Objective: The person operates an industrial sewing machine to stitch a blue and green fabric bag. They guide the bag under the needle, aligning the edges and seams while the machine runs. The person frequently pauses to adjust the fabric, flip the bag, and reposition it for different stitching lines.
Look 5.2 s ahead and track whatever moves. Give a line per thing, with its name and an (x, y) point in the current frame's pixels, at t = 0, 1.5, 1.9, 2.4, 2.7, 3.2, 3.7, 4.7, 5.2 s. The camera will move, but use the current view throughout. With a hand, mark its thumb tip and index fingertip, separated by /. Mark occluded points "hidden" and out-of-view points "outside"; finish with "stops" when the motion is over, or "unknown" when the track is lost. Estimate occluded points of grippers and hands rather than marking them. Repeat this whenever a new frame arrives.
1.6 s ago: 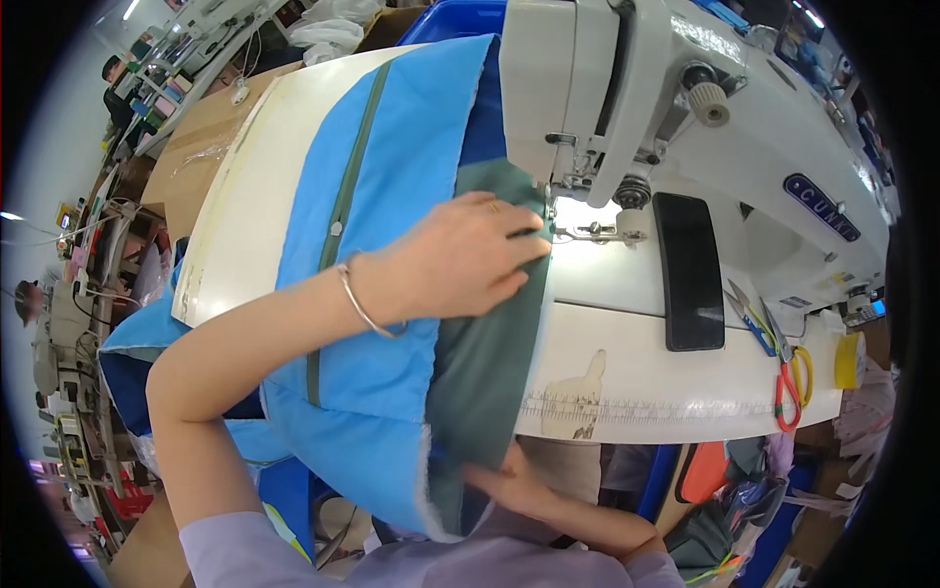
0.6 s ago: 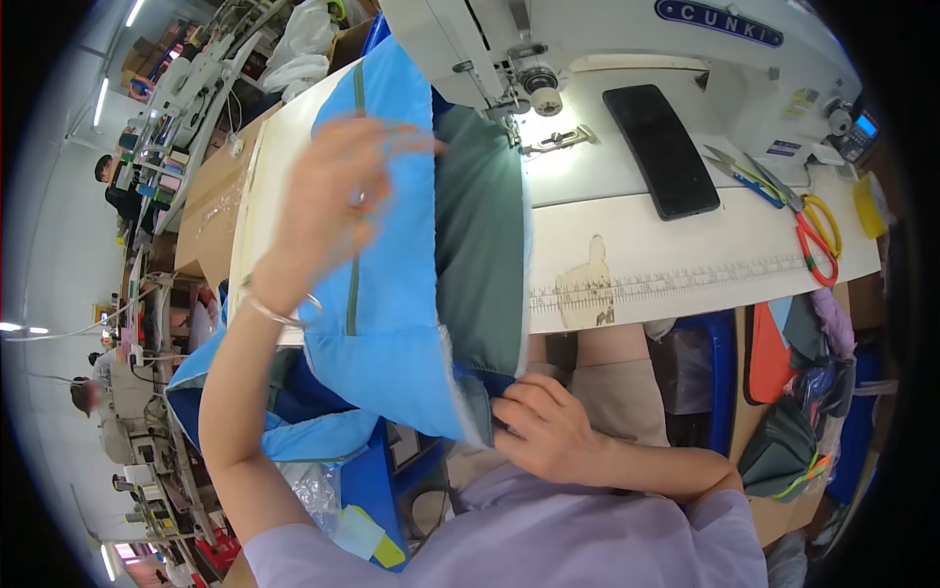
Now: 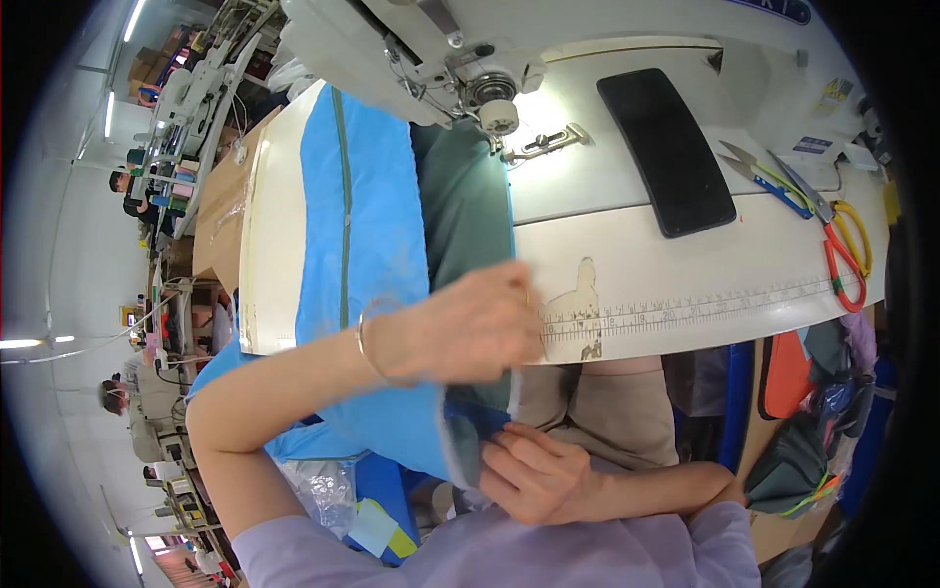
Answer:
blue and green fabric bag: (404, 272) (399, 227) (386, 222) (381, 265) (382, 259) (385, 276) (377, 273) (378, 269) (382, 264)
left hand: (499, 354)/(505, 352) (473, 211)/(509, 193) (431, 296)/(457, 289) (496, 273)/(516, 261) (492, 272)/(498, 267) (471, 334)/(492, 329) (460, 319)/(489, 273) (466, 303)/(493, 260) (456, 266)/(467, 214)
right hand: (490, 478)/(489, 463) (518, 402)/(527, 389) (511, 394)/(506, 358) (495, 441)/(477, 421) (489, 457)/(473, 437) (492, 446)/(485, 418) (536, 360)/(520, 321) (518, 363)/(517, 327) (527, 360)/(508, 325)

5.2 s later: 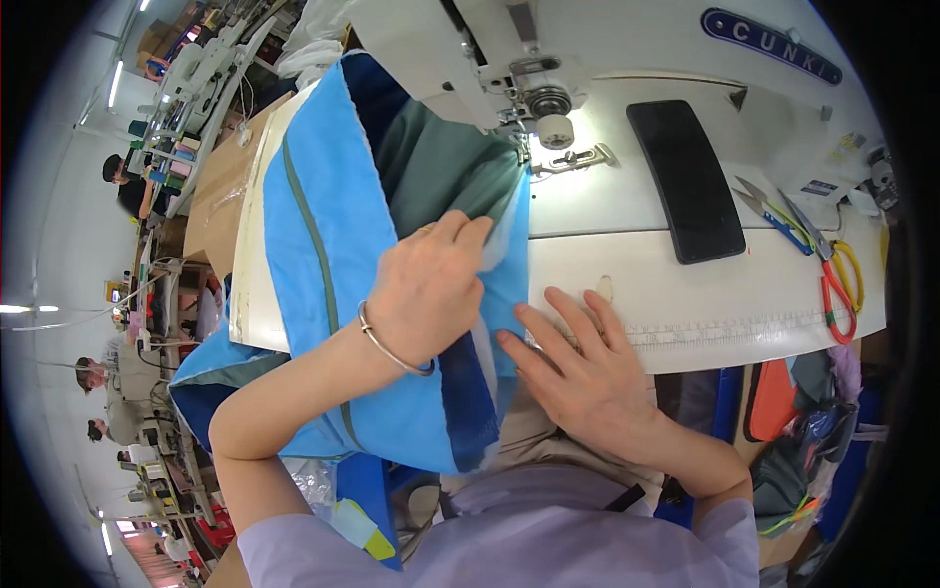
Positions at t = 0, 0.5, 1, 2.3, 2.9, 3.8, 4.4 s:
blue and green fabric bag: (394, 265) (401, 266) (402, 262) (410, 233) (406, 204) (403, 265) (392, 256)
left hand: (469, 273)/(486, 222) (512, 280)/(509, 256) (470, 314)/(502, 269) (502, 274)/(532, 239) (474, 242)/(501, 217) (488, 382)/(528, 326) (415, 311)/(419, 225)
right hand: (532, 372)/(517, 336) (531, 374)/(521, 341) (549, 356)/(546, 317) (567, 301)/(559, 275) (562, 308)/(554, 285) (509, 451)/(494, 430) (492, 393)/(477, 359)

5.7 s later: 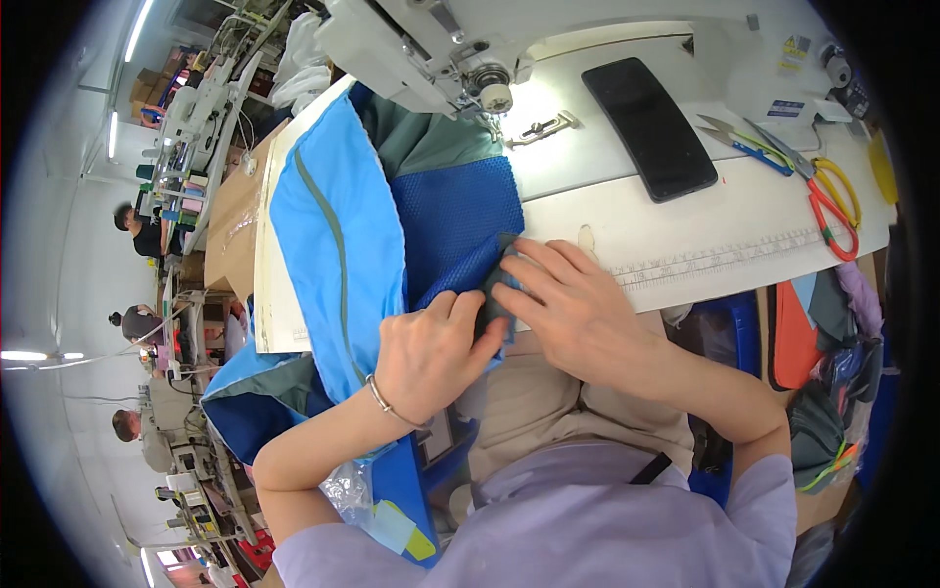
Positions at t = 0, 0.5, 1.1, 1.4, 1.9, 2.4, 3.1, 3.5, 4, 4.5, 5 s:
blue and green fabric bag: (394, 243) (388, 239) (388, 225) (388, 220) (398, 238) (396, 239) (395, 240) (388, 241) (393, 250) stops
left hand: (493, 321)/(474, 310) (469, 320)/(462, 326) (463, 319)/(456, 331) (456, 318)/(447, 329) (490, 328)/(475, 340) (487, 366)/(487, 364) (481, 363)/(479, 365) (479, 221)/(487, 198) (482, 190)/(469, 163) (464, 165)/(466, 160) (490, 172)/(473, 162)
right hand: (526, 318)/(510, 286) (515, 297)/(491, 271) (512, 240)/(507, 223) (510, 272)/(505, 258) (530, 305)/(525, 294) (534, 308)/(518, 289) (530, 317)/(529, 301) (529, 329)/(528, 308) (520, 337)/(508, 305) (512, 323)/(517, 307) (525, 324)/(523, 309)

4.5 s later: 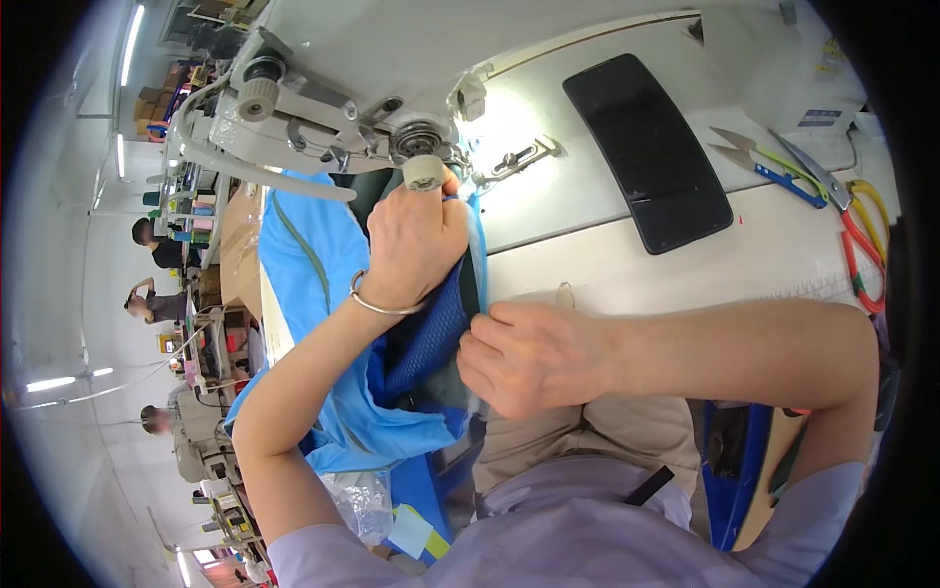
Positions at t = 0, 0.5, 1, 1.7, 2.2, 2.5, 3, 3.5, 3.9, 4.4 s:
blue and green fabric bag: (367, 309) (367, 312) (369, 291) (382, 263) (381, 257) (377, 254) (376, 254) (373, 251) (359, 285) (371, 337)
left hand: (439, 198)/(442, 190) (469, 201)/(450, 193) (469, 274)/(474, 213) (479, 261)/(482, 201) (476, 240)/(477, 189) (474, 234)/(474, 183) (473, 234)/(474, 180) (468, 235)/(477, 186) (407, 387)/(396, 336) (464, 500)/(482, 501)
right hand: (493, 374)/(497, 359) (507, 374)/(504, 360) (519, 371)/(519, 359) (527, 365)/(502, 341) (539, 345)/(502, 322) (534, 336)/(499, 316) (527, 328)/(497, 310) (529, 329)/(501, 312) (527, 319)/(502, 305) (520, 400)/(487, 387)

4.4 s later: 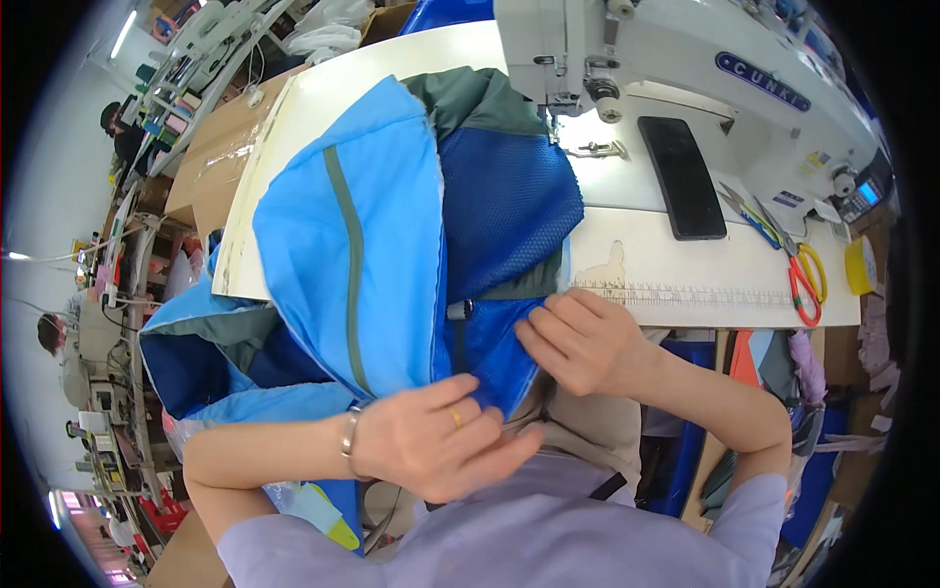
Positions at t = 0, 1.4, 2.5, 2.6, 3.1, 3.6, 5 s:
blue and green fabric bag: (426, 243) (435, 198) (431, 196) (426, 202) (432, 210) (438, 200) (436, 167)
left hand: (489, 441)/(525, 433) (458, 255)/(514, 206) (482, 268)/(510, 238) (481, 307)/(501, 280) (499, 328)/(528, 292) (520, 317)/(541, 283) (526, 261)/(554, 226)
right hand: (547, 344)/(530, 321) (517, 364)/(514, 340) (520, 362)/(514, 342) (519, 363)/(514, 341) (542, 374)/(533, 349) (565, 369)/(552, 338) (578, 304)/(566, 277)

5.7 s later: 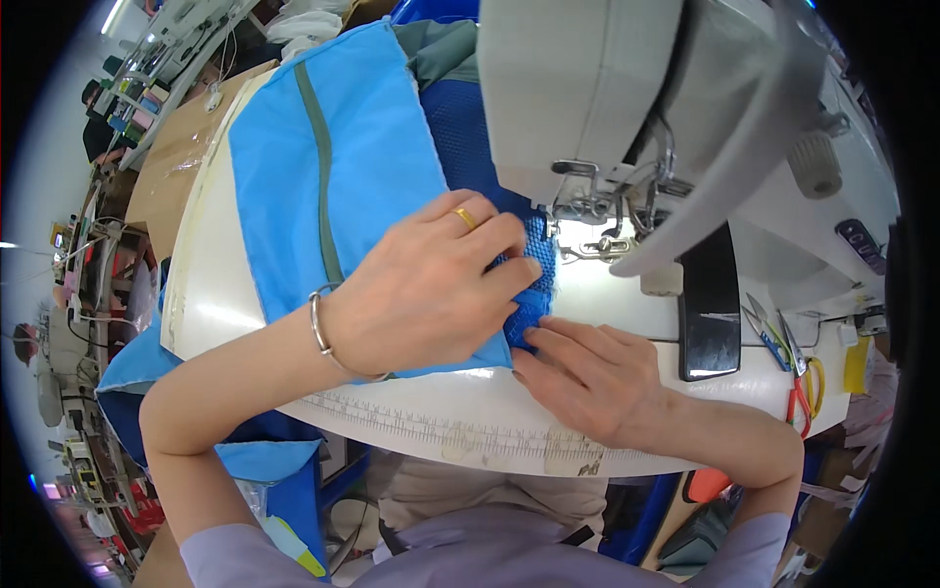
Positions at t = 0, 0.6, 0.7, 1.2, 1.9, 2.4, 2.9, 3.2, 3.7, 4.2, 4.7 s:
blue and green fabric bag: (404, 206) (401, 213) (404, 209) (396, 198) (401, 196) (400, 243) (398, 223) (389, 201) (394, 185) stops
left hand: (496, 303)/(525, 273) (498, 317)/(520, 292) (493, 317)/(518, 292) (497, 289)/(527, 268) (494, 285)/(514, 271) (485, 269)/(523, 260) (480, 288)/(522, 270) (507, 286)/(532, 267) (501, 267)/(517, 247) (504, 260)/(537, 251) (512, 257)/(544, 256)
right hand: (540, 375)/(525, 352) (538, 388)/(527, 367) (538, 388)/(527, 368) (538, 371)/(527, 349) (539, 376)/(530, 345) (531, 377)/(531, 351) (532, 375)/(530, 349) (541, 371)/(532, 342) (550, 340)/(543, 312) (613, 292)/(612, 258) (671, 214)/(674, 200)

